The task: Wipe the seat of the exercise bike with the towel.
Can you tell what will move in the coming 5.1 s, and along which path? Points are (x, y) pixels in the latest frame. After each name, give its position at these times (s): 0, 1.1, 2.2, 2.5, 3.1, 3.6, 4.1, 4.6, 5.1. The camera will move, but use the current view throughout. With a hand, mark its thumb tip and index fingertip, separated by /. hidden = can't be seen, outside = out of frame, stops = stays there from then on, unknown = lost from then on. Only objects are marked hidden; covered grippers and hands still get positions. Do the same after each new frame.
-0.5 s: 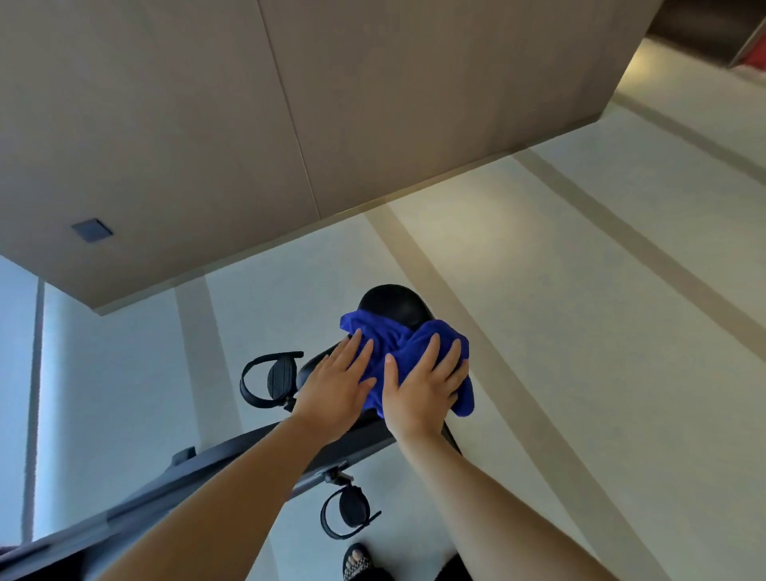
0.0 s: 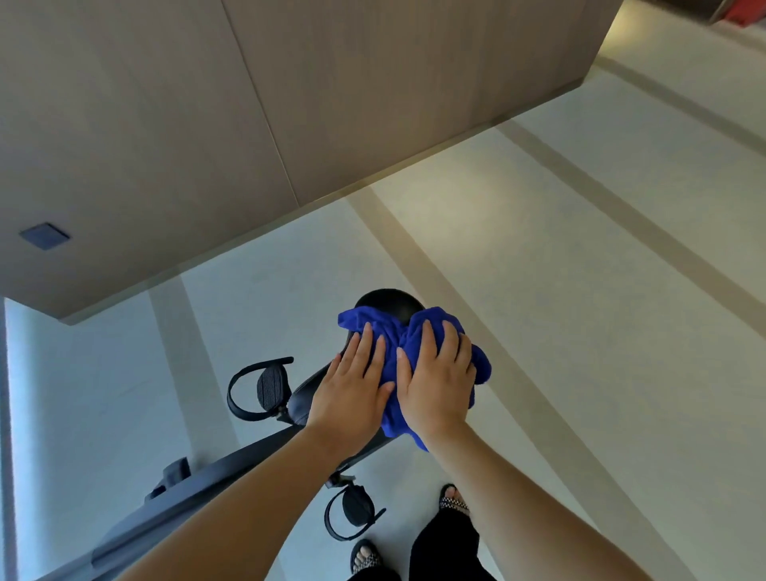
blue towel: (410, 359) (445, 376) (396, 356) (396, 351) (389, 357) (382, 376) (400, 356) (403, 375) (451, 457)
left hand: (389, 378)/(379, 333) (359, 389)/(355, 345) (380, 375)/(380, 327) (369, 336)/(372, 294) (346, 393)/(351, 333) (319, 397)/(325, 348) (388, 351)/(398, 299) (389, 387)/(401, 342) (422, 438)/(463, 408)
right hand: (403, 354)/(430, 331) (486, 368)/(500, 351) (385, 371)/(401, 322) (382, 333)/(391, 290) (368, 372)/(377, 342) (346, 389)/(348, 355) (418, 336)/(413, 309) (420, 378)/(420, 346) (468, 458)/(476, 418)

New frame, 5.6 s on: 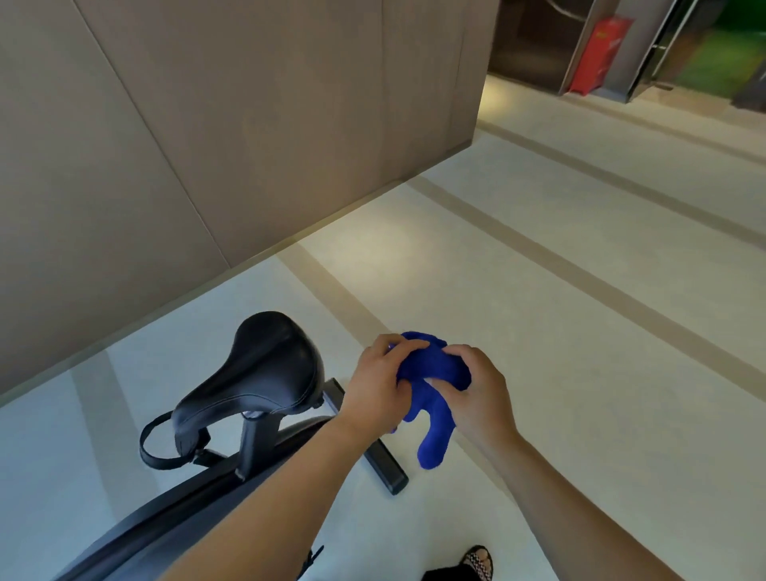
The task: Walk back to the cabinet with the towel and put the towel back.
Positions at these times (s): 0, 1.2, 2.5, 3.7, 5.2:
blue towel: (429, 381) outside outside outside outside
left hand: (397, 377)/(426, 340) outside outside outside outside
right hand: (433, 380)/(438, 354) outside outside outside outside

